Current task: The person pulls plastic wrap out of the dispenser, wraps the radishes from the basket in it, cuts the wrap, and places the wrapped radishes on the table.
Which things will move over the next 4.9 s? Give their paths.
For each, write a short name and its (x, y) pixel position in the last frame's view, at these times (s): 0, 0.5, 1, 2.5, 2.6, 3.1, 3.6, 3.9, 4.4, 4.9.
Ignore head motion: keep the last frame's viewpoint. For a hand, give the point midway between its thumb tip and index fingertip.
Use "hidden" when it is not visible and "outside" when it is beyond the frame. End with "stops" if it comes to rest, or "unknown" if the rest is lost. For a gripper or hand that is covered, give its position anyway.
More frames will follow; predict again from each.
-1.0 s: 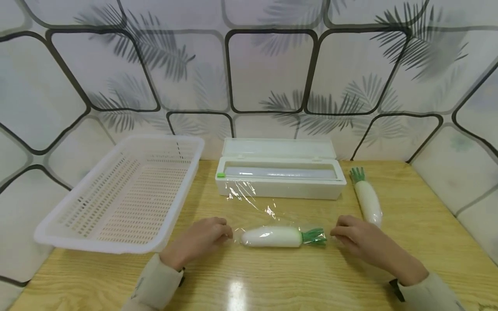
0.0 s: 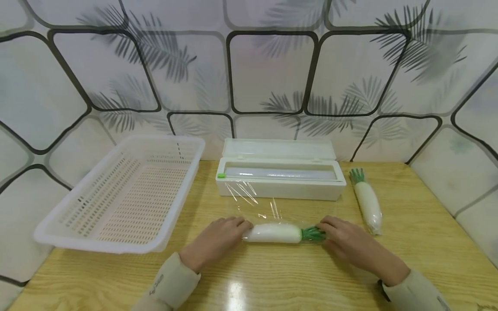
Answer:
white radish with green leaves: (280, 233) (279, 225) (279, 218) (278, 203) (278, 203) (268, 206) stops
sheet of clear plastic wrap: (280, 215) (279, 210) (279, 206) (278, 197) (278, 197) (234, 203) stops
left hand: (245, 231) (243, 223) (241, 216) (245, 201) (245, 201) (228, 180) (226, 175) (226, 176) (225, 176) (222, 175)
right hand: (318, 235) (316, 223) (315, 213) (312, 201) (312, 202) (310, 204) (269, 192) (244, 186) (226, 177) (222, 177)

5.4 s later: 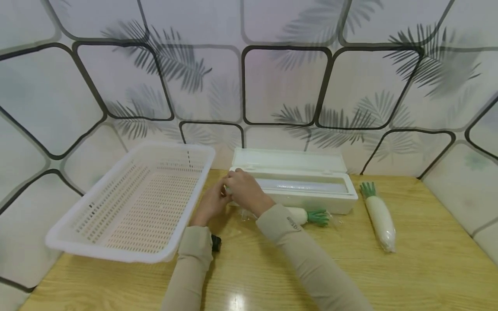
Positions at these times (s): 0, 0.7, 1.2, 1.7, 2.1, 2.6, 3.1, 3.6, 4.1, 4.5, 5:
right hand: (227, 189) (241, 188) (251, 186) (256, 186) (263, 188) (273, 188) (283, 190) (293, 190) (316, 192) (329, 193) (350, 195)

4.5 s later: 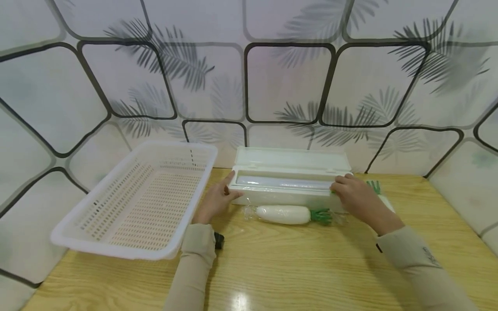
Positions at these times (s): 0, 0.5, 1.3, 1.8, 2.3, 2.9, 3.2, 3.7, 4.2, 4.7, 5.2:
white radish with green leaves: (290, 215) (290, 215) (290, 215) (295, 215) (295, 219) (295, 230) (296, 231) (296, 234) (296, 236) (292, 236) (292, 228)
sheet of clear plastic wrap: (289, 207) (289, 207) (289, 207) (294, 208) (295, 209) (296, 215) (297, 217) (299, 218) (299, 220) (296, 220) (295, 217)
left hand: (237, 181) (239, 181) (238, 198) (252, 211) (254, 214) (252, 226) (252, 227) (251, 229) (251, 234) (250, 231) (248, 214)
right hand: (333, 192) (354, 194) (351, 213) (335, 221) (334, 222) (339, 234) (342, 235) (342, 241) (344, 243) (339, 243) (343, 224)

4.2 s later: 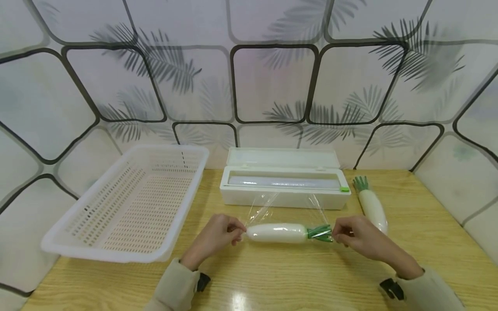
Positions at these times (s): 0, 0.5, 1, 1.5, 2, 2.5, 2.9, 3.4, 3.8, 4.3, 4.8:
left hand: (242, 232) (241, 230) (240, 214) (243, 198) (241, 198) (236, 197) (235, 191) (239, 196) (232, 197) (232, 198) (230, 209)
right hand: (332, 238) (328, 239) (332, 219) (326, 213) (327, 209) (339, 203) (340, 204) (342, 204) (344, 203) (345, 206) (347, 214)

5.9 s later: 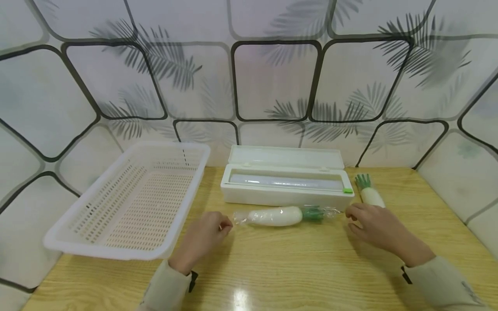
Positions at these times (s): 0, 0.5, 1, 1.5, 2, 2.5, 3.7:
white radish with green leaves: (282, 216) (282, 211) (282, 214) (284, 217) (284, 220) (285, 219) (347, 215)
sheet of clear plastic wrap: (283, 215) (282, 211) (282, 215) (285, 217) (285, 220) (285, 219) (347, 215)
left hand: (232, 228) (248, 209) (245, 213) (248, 213) (248, 214) (247, 220) (315, 241)
right hand: (346, 224) (325, 213) (324, 217) (327, 218) (326, 221) (325, 220) (379, 190)

